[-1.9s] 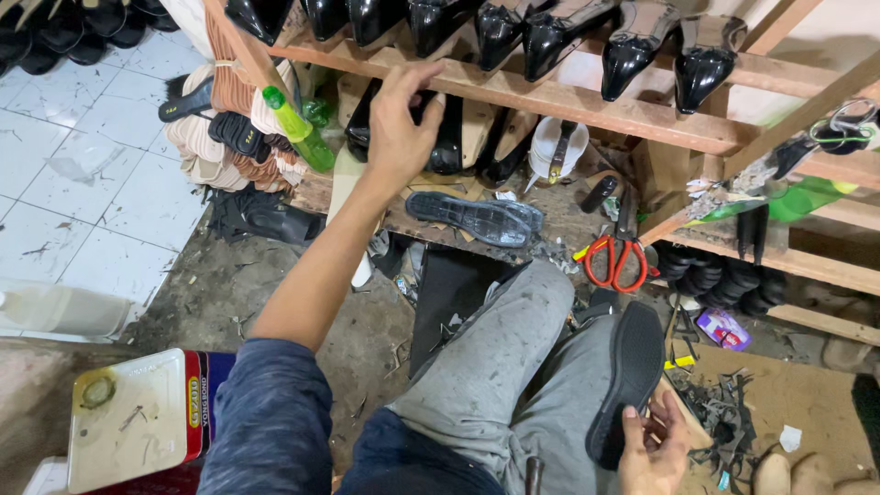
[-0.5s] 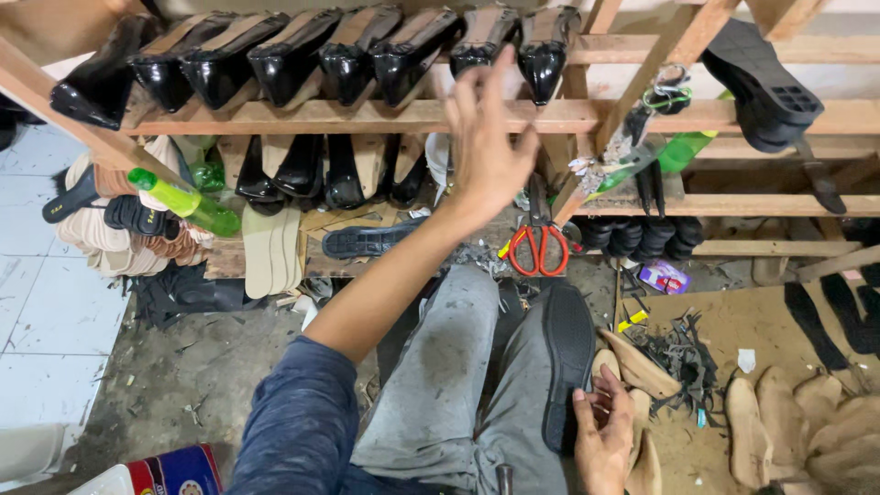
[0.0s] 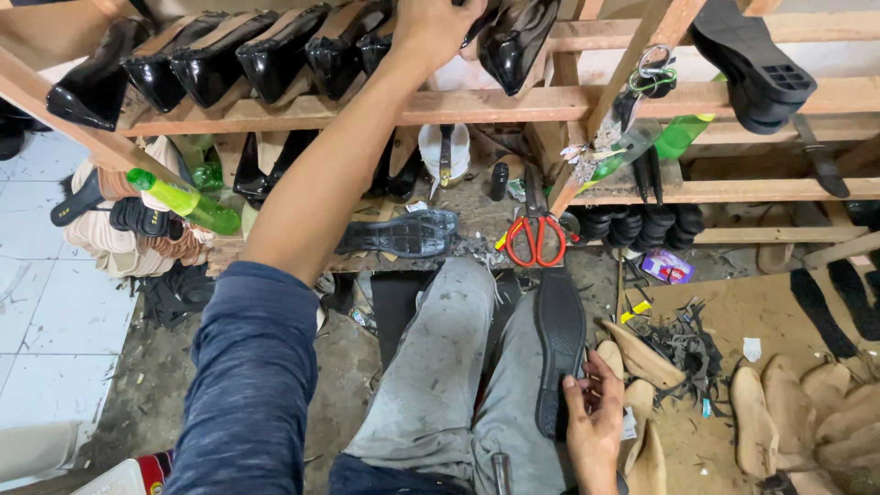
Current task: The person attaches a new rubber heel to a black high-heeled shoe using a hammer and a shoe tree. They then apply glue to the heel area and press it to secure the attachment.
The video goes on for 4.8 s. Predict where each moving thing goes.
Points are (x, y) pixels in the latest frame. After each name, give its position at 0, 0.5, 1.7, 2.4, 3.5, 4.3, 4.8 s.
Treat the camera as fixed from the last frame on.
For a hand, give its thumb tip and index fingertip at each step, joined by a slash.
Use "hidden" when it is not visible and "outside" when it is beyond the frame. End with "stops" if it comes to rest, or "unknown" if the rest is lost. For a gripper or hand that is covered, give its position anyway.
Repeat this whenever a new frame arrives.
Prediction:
glossy black shoe on a wooden last: (465, 16) (438, 25) (601, 320) (455, 426) (455, 423) (455, 430) (457, 423)
black rubber sole with heel: (558, 352) (561, 354) hidden (524, 361) stops
metal cobbler's hammer with black handle: (502, 474) (502, 474) (502, 474) outside outside (501, 414) (551, 440)
left hand: outside/(467, 3) (437, 12)/outside (484, 382)/(478, 298) (468, 399)/(479, 340) (480, 391)/(482, 336) (483, 386)/(484, 333) (487, 387)/(487, 323)
right hand: (568, 381)/(595, 356) (572, 387)/(598, 360) (586, 363)/(572, 290) outside (513, 482)/(523, 461) (500, 452)/(504, 432) (537, 465)/(532, 459)

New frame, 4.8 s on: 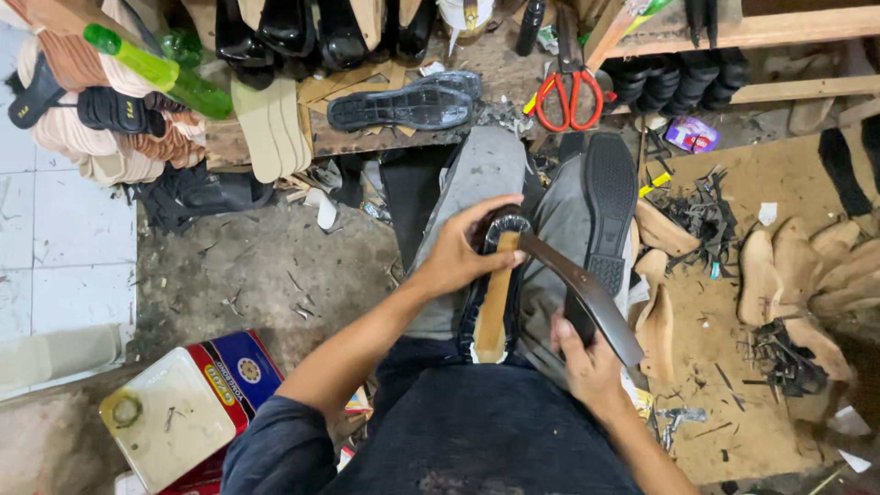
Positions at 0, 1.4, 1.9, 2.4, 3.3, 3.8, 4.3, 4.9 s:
glossy black shoe on a wooden last: (495, 292) (461, 154) (493, 155) (502, 162) (512, 152) (511, 154) (488, 180) (476, 196)
black rubber sole with heel: (608, 213) (608, 213) (608, 209) (547, 180) (492, 165) (496, 165) (485, 187) (480, 202)
metal cobbler's hammer with black handle: (580, 302) (570, 378) stops
left hand: (520, 258)/(517, 196) (413, 139)/(407, 105) (491, 146)/(473, 88) (492, 126)/(508, 90) (528, 151)/(523, 106) (524, 149)/(525, 106) (506, 182)/(504, 128) (488, 169)/(492, 151)
right hand: (567, 325)/(559, 321) (586, 238)/(593, 193) (604, 215)/(626, 195) (570, 210)/(581, 185) (549, 193)/(555, 185) (549, 192)/(553, 183) (520, 209)/(523, 205) (505, 218)/(510, 217)

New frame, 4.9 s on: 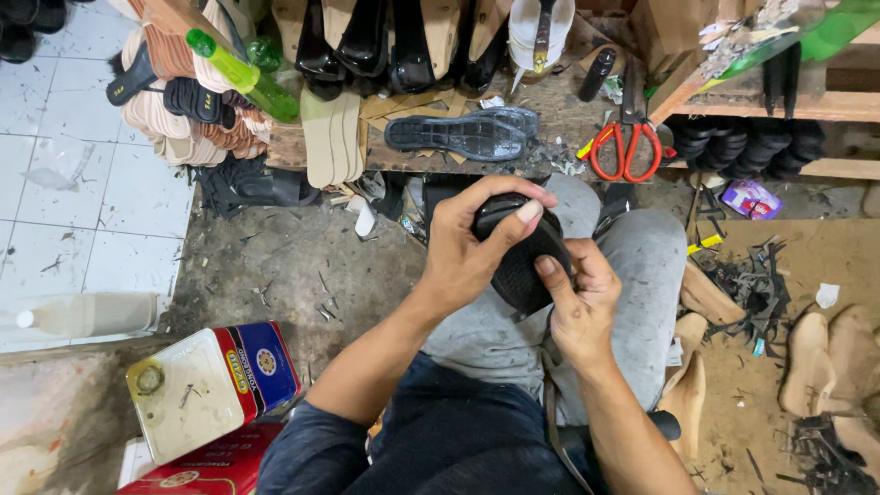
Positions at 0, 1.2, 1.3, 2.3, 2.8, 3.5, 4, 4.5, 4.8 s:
glossy black shoe on a wooden last: (516, 234) (477, 208) (480, 204) (499, 198) (596, 265) (572, 333) (566, 334) (564, 327) (569, 320)
black rubber sole with heel: (523, 254) (474, 214) (475, 209) (496, 198) (606, 291) (573, 355) (566, 350) (566, 337) (572, 328)
left hand: (533, 212)/(539, 194) (446, 150)/(460, 132) (447, 141)/(462, 126) (502, 196)/(477, 138) (535, 292)/(518, 258) (563, 318)/(562, 294) (559, 315)/(559, 288) (558, 309)/(555, 283) (564, 299)/(551, 260)
right hand: (541, 259)/(546, 259) (497, 232)/(495, 255) (499, 221)/(496, 245) (522, 212)/(513, 227) (638, 320)/(665, 299) (573, 346)/(618, 315) (586, 334)/(602, 318) (583, 330)/(599, 317) (586, 315)/(621, 303)

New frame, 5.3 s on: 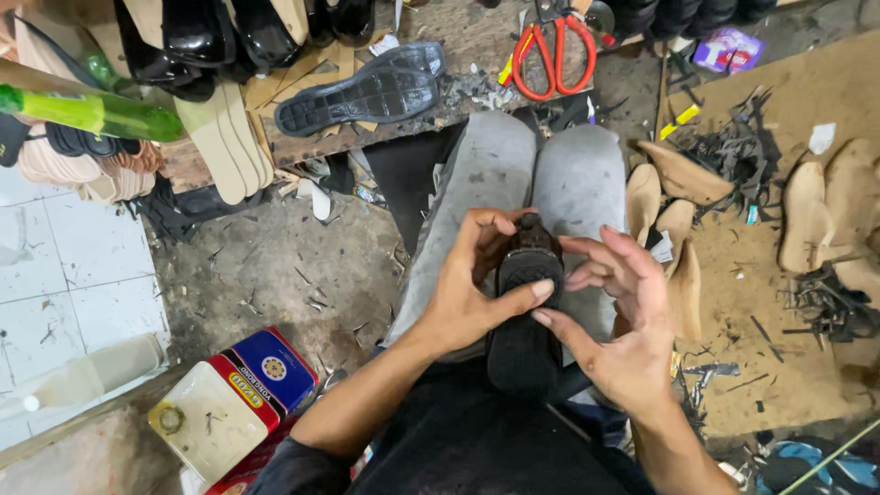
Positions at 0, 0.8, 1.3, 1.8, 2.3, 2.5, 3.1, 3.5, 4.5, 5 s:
glossy black shoe on a wooden last: (527, 296) (601, 217) (537, 212) (511, 204) (508, 195) (505, 193) (509, 197) (513, 194) (504, 201) (511, 202)
black rubber sole with heel: (525, 327) (591, 267) (535, 246) (506, 233) (504, 223) (501, 220) (508, 222) (511, 220) (508, 230) (514, 228)
left hand: (552, 289)/(518, 223) (624, 285)/(652, 210) (548, 269)/(553, 192) (513, 247)/(509, 193) (491, 235)/(480, 183) (486, 228)/(475, 186) (491, 225)/(463, 181) (494, 217)/(464, 183) (557, 240)/(568, 182) (559, 232)/(565, 185)
right hand: (544, 310)/(604, 226) (634, 265)/(665, 256) (548, 245)/(577, 226) (500, 237)/(540, 203) (503, 229)/(518, 219) (495, 222)/(513, 211) (508, 225)/(526, 217) (522, 226)/(542, 204) (580, 234)/(586, 223) (579, 238)/(598, 215)

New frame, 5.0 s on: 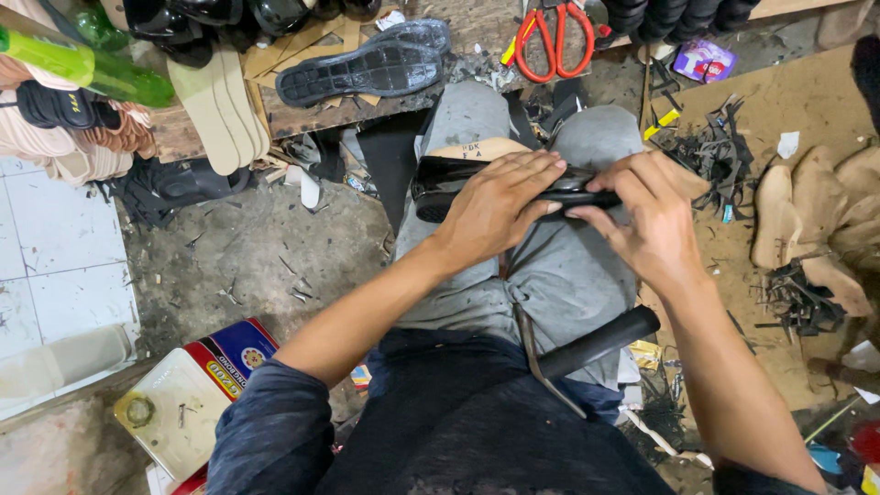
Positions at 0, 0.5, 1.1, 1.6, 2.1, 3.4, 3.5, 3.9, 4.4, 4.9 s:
glossy black shoe on a wooden last: (512, 179) (507, 179) (509, 184) (509, 187) (527, 179) (530, 186) (529, 183) (531, 182) (514, 175) (519, 171)
left hand: (558, 210)/(565, 162) (567, 214)/(581, 169) (576, 215)/(584, 170) (571, 216)/(577, 174) (573, 182)/(577, 142) (516, 217)/(519, 179) (514, 226)/(516, 177) (516, 219)/(512, 179) (475, 219)/(473, 171) (491, 203)/(486, 168)
right hand: (577, 215)/(598, 189) (596, 213)/(601, 196) (596, 212)/(609, 192) (585, 213)/(589, 179) (574, 184)/(607, 133) (528, 218)/(560, 196) (529, 216)/(556, 199) (528, 209)/(552, 197) (506, 211)/(520, 196) (507, 207)/(527, 190)

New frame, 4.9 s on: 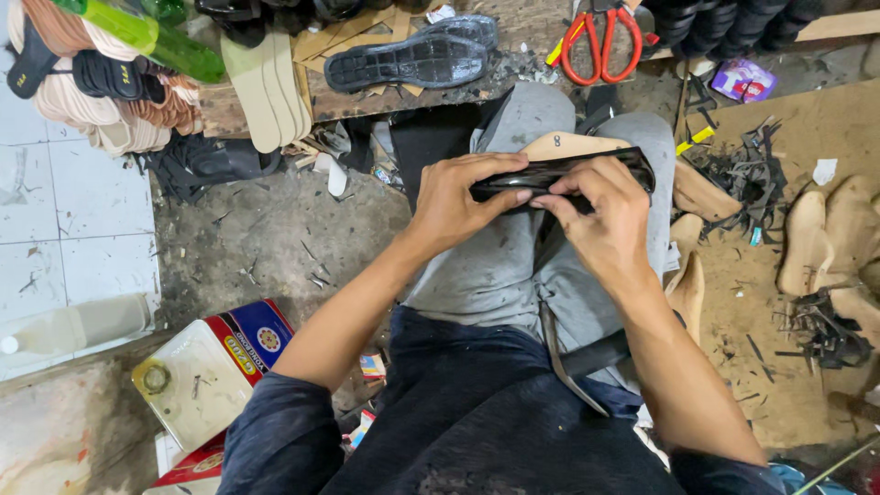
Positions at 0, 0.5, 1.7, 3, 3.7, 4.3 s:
glossy black shoe on a wooden last: (557, 169) (567, 175) (569, 184) (551, 184) (538, 182) (527, 181)
black rubber sole with heel: (550, 195) (560, 202) (566, 209) (541, 210) (533, 211) (523, 207)
left hand: (525, 199)/(524, 164) (561, 212)/(558, 166) (578, 212)/(578, 170) (592, 216)/(602, 176) (605, 218)/(612, 178) (591, 208)/(596, 171)
right hand: (540, 204)/(563, 188) (576, 213)/(597, 200) (600, 226)/(618, 198) (622, 223)/(647, 201) (620, 225)/(642, 201) (603, 208)/(633, 124)

